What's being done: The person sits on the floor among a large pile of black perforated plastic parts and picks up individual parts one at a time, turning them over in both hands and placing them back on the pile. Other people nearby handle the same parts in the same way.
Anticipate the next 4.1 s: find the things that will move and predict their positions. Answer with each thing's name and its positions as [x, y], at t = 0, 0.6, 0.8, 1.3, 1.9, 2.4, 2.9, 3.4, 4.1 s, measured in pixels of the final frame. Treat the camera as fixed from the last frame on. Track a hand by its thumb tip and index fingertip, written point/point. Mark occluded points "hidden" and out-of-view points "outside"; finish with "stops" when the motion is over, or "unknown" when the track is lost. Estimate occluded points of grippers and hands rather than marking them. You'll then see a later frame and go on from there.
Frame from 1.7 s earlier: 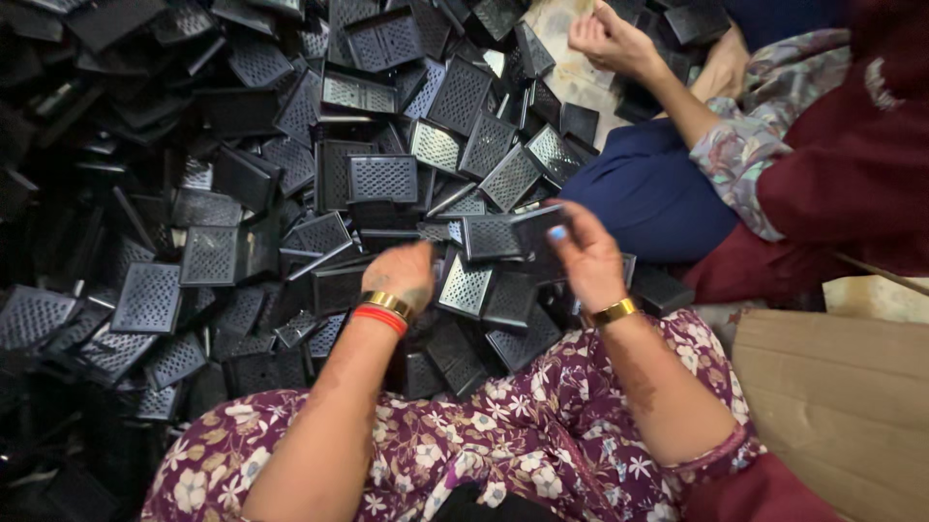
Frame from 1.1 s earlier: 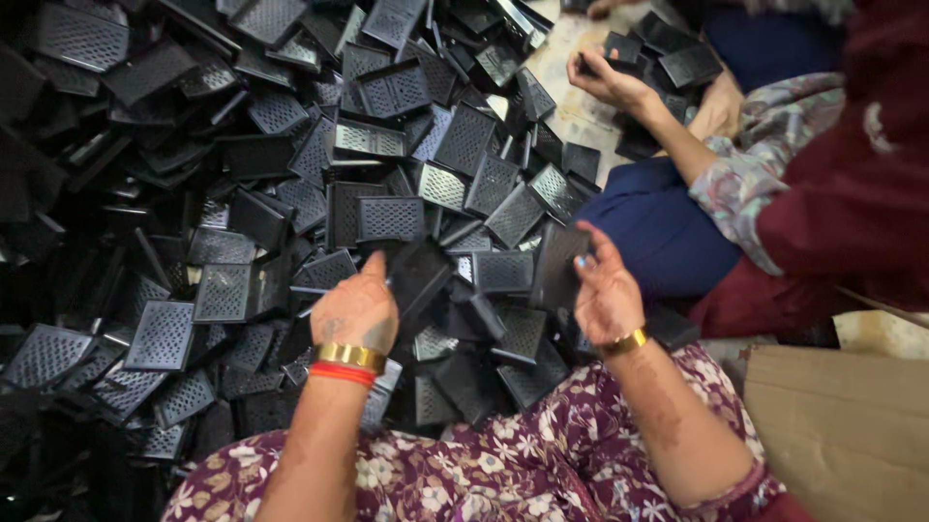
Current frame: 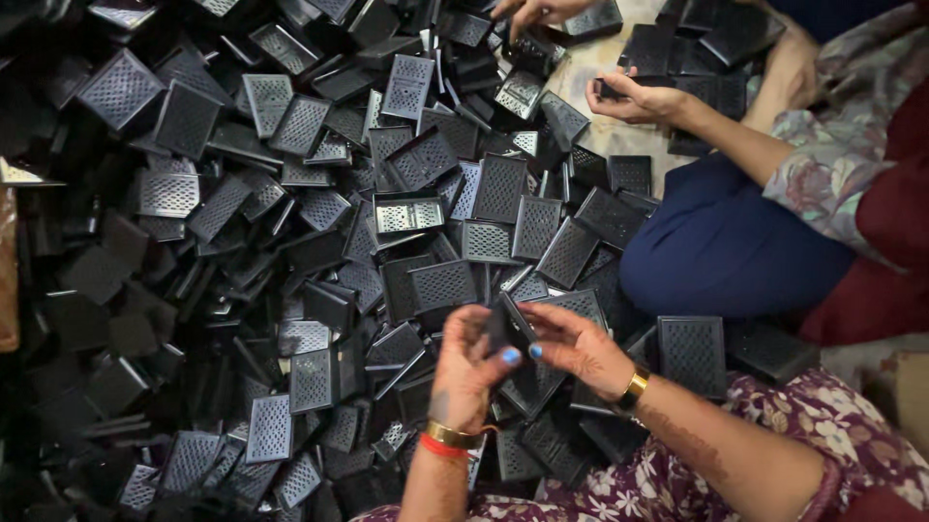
black perforated plastic case half: [518, 331] [513, 336] [512, 336] [511, 362] [507, 360] [576, 317] hidden hidden hidden
black plastic case half: [498, 334] [504, 345] [502, 345] [507, 373] [505, 373] [581, 328] hidden hidden hidden
black perforated plastic case half: hidden hidden hidden hidden hidden [538, 376] [529, 332] [510, 354] [510, 325]
black plastic case half: hidden hidden hidden hidden hidden hidden hidden [600, 271] [537, 331]
left hand: [516, 358]/[483, 309] [509, 367]/[480, 302] [499, 361]/[473, 305] [487, 352]/[476, 345] [462, 327]/[469, 335] [529, 342]/[512, 318] [517, 336]/[500, 307] [550, 352]/[532, 321] [491, 333]/[478, 309]
right hand: [538, 353]/[523, 308] [543, 368]/[524, 338] [539, 384]/[519, 334] [529, 390]/[518, 355] [525, 378]/[516, 351] [608, 286]/[590, 263] [577, 316]/[565, 274] [586, 295]/[594, 246] [574, 321]/[566, 319]

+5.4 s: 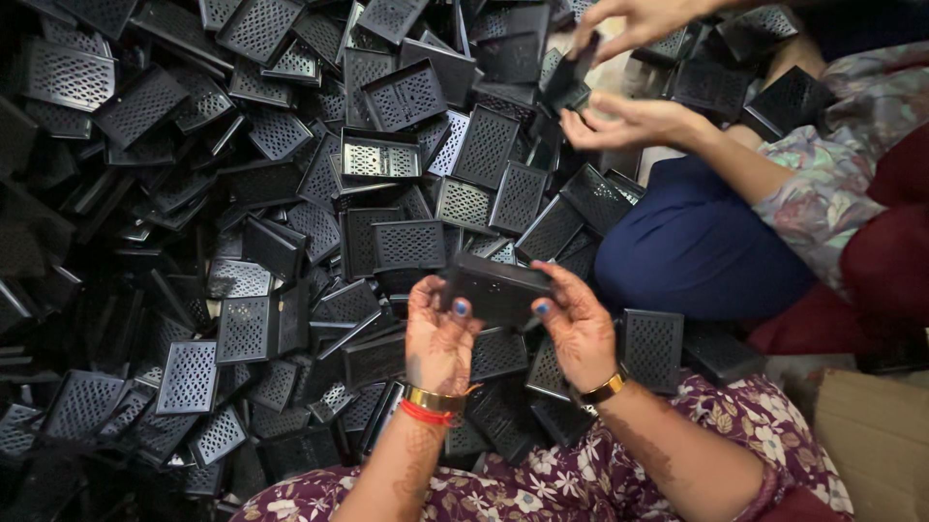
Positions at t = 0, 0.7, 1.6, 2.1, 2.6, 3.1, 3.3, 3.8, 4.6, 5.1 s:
black perforated plastic case half: [498, 280] [497, 290] [503, 306] [498, 312] [500, 335] [491, 294] [497, 295] [494, 293] [536, 295] [544, 285]
black plastic case half: [495, 296] [495, 307] [498, 317] [492, 325] [497, 345] [487, 308] [492, 308] [490, 307] [540, 304] hidden
left hand: [466, 305]/[441, 282] [490, 315]/[466, 281] [497, 331]/[481, 289] [483, 332]/[469, 283] [497, 361]/[502, 318] [477, 317]/[456, 275] [484, 319]/[463, 279] [492, 314]/[468, 272] [416, 284]/[411, 253] [495, 312]/[498, 286]
right hand: [534, 301]/[538, 263] [541, 299]/[535, 279] [544, 296]/[546, 299] [547, 293]/[533, 298] [527, 324]/[522, 324] [527, 326]/[522, 285] [530, 322]/[533, 292] [544, 295]/[537, 274] [587, 314]/[575, 304] [523, 328]/[514, 291]

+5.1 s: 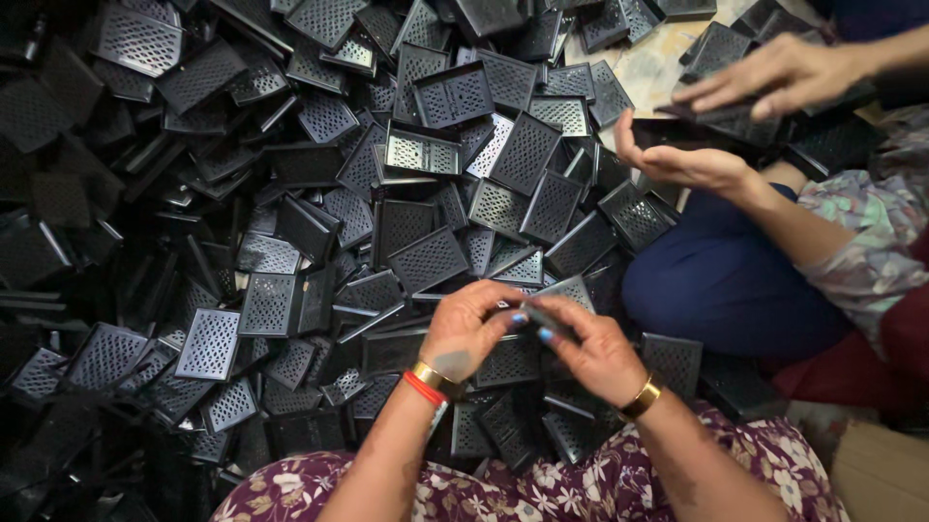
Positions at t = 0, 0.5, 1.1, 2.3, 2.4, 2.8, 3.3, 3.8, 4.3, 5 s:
black plastic case half: [547, 319] [562, 283] [558, 263] [508, 327] [511, 329] [516, 326] [501, 322] [509, 311] [504, 288] [521, 292]
black perforated plastic tray half: [402, 229] [402, 229] [421, 162] [491, 334] [494, 336] [501, 333] [493, 334] [506, 322] [493, 293] [509, 307]
left hand: [515, 318]/[521, 293] [447, 260]/[424, 222] [419, 195]/[404, 144] [502, 375]/[494, 299] [502, 375]/[495, 298] [502, 374]/[500, 300] [481, 342]/[470, 294] [488, 317]/[479, 293] [479, 319]/[470, 290] [518, 368]/[494, 338]
right hand: [541, 338]/[536, 300] [614, 267]/[546, 258] [586, 250]/[551, 244] [507, 369]/[498, 329] [510, 368]/[500, 326] [514, 364]/[504, 328] [512, 376]/[507, 315] [538, 325]/[536, 304] [506, 311]/[528, 263] [510, 327]/[523, 267]

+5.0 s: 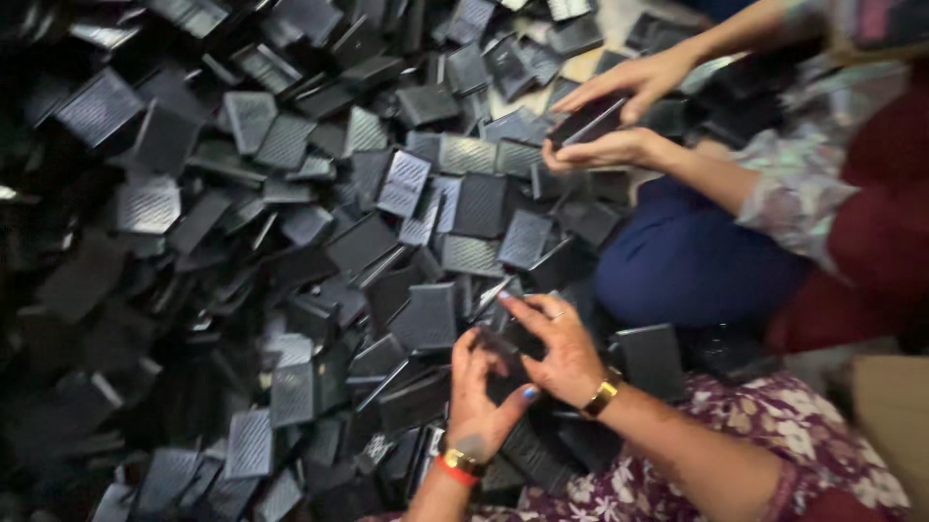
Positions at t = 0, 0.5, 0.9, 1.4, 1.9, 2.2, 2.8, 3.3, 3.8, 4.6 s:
black plastic case half: [512, 322] [516, 332] [506, 347] [520, 343] [511, 345] [504, 346] [492, 353] [499, 343] [550, 329] hidden
black perforated plastic tray half: [499, 339] [492, 338] [495, 351] [497, 348] [496, 354] [495, 354] [487, 360] [495, 352] [551, 340] hidden
left hand: [529, 394]/[501, 371] [503, 374]/[470, 328] [506, 372]/[469, 324] [500, 370]/[461, 320] [511, 372]/[475, 322] [511, 369]/[478, 323] [479, 354]/[451, 331] [460, 341]/[458, 331] [509, 400]/[501, 364] [395, 362]/[397, 355]
right hand: [512, 357]/[505, 299] [524, 339]/[513, 296] [516, 359]/[504, 315] [532, 338]/[515, 316] [523, 354]/[508, 325] [518, 361]/[502, 333] [506, 384]/[500, 343] [516, 350]/[509, 318] [576, 317]/[565, 299] [535, 370]/[520, 349]

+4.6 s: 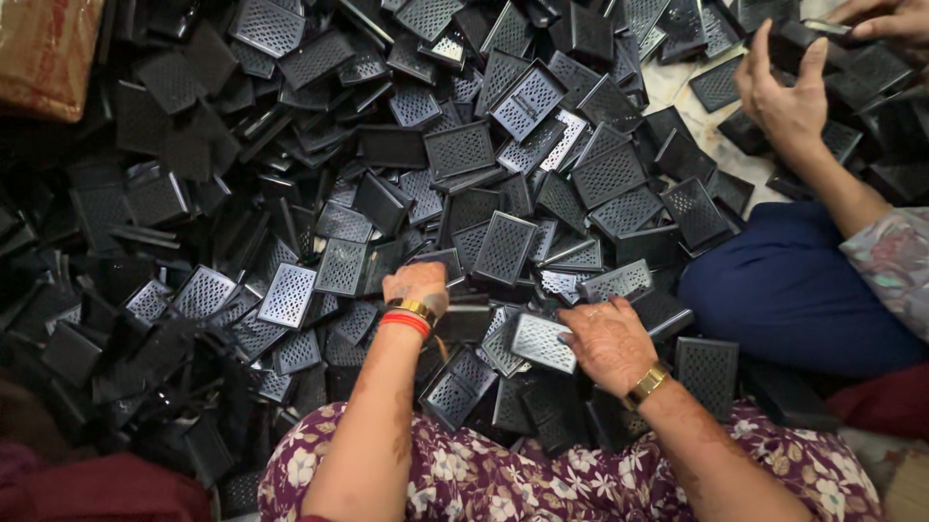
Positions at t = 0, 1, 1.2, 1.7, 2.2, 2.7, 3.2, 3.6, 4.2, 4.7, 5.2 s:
black perforated plastic case half: [544, 342] [625, 296] [600, 296] [564, 305] [567, 308] [566, 318] [574, 280] hidden hidden hidden hidden
black plastic case half: [436, 268] [478, 212] [576, 300] [551, 301] [554, 305] [552, 317] [571, 289] hidden hidden hidden hidden
black perforated plastic case half: hidden hidden hidden hidden hidden hidden hidden [286, 261] [605, 270] [638, 286] [632, 283]
black perforated plastic tray half: hidden hidden hidden hidden hidden hidden hidden hidden [465, 263] [465, 263] [501, 247]
left hand: [434, 280]/[437, 275] [508, 267]/[494, 244] [577, 337]/[568, 280] [559, 340]/[551, 256] [558, 342]/[550, 260] [569, 342]/[567, 290] [533, 266]/[516, 242] [330, 262]/[297, 251] [597, 314]/[583, 266] [586, 340]/[581, 310] [474, 278]/[463, 221]
right hand: [567, 340]/[561, 315] [644, 284]/[628, 250] [605, 310]/[612, 265] [594, 346]/[579, 306] [586, 350]/[579, 315] [568, 366]/[561, 312] [611, 309]/[605, 278] [599, 310]/[591, 279] [586, 331]/[624, 249] [638, 285]/[626, 256] [657, 293]/[625, 253]

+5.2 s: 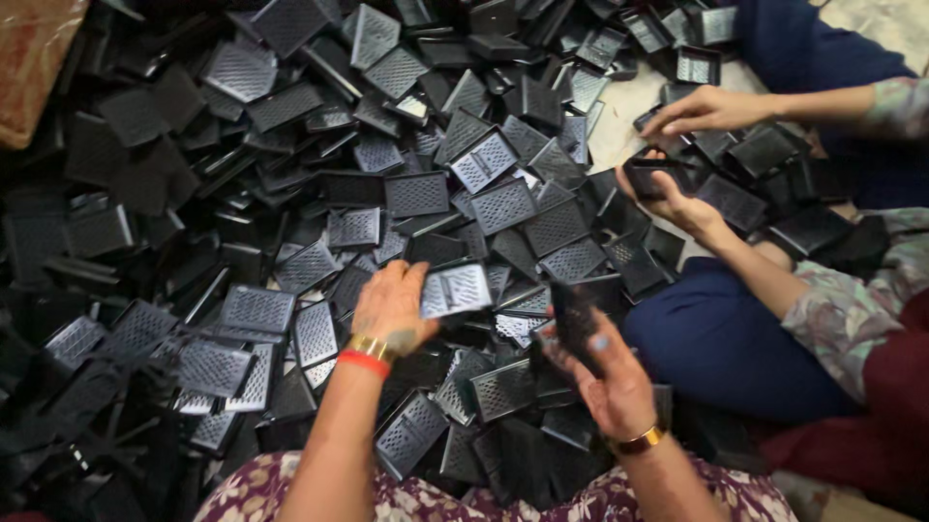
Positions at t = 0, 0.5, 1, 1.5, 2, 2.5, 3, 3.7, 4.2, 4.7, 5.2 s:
black perforated plastic case half: [576, 326] [552, 346] [529, 343] [509, 388] [495, 402] [495, 402] [495, 402] hidden hidden hidden hidden
black perforated plastic tray half: [456, 290] [501, 327] [521, 349] [509, 399] [499, 410] [499, 410] [499, 410] hidden hidden hidden hidden
black perforated plastic case half: hidden hidden hidden [457, 291] [454, 262] [307, 232] [474, 241] [506, 333] [527, 325] [506, 324] [509, 340]
black plastic case half: hidden hidden hidden hidden hidden [479, 173] [548, 333] [525, 328] [545, 345] [527, 337] [518, 338]
left hand: [431, 320]/[422, 264] [502, 379]/[508, 290] [506, 349]/[505, 301] [392, 271]/[368, 245] [465, 298]/[437, 251] [354, 261]/[288, 205] [495, 258]/[483, 224] [490, 324]/[517, 317] [520, 345]/[515, 297] [521, 351]/[497, 291] [505, 335]/[488, 293]
right hand: [601, 337]/[573, 299] [544, 389]/[541, 340] [531, 396]/[544, 340] [533, 370]/[528, 340] [539, 369]/[524, 340] [465, 200]/[465, 168] [578, 304]/[567, 300] [524, 351]/[539, 318] [551, 350]/[559, 325] [544, 354]/[542, 324] [518, 379]/[530, 330]

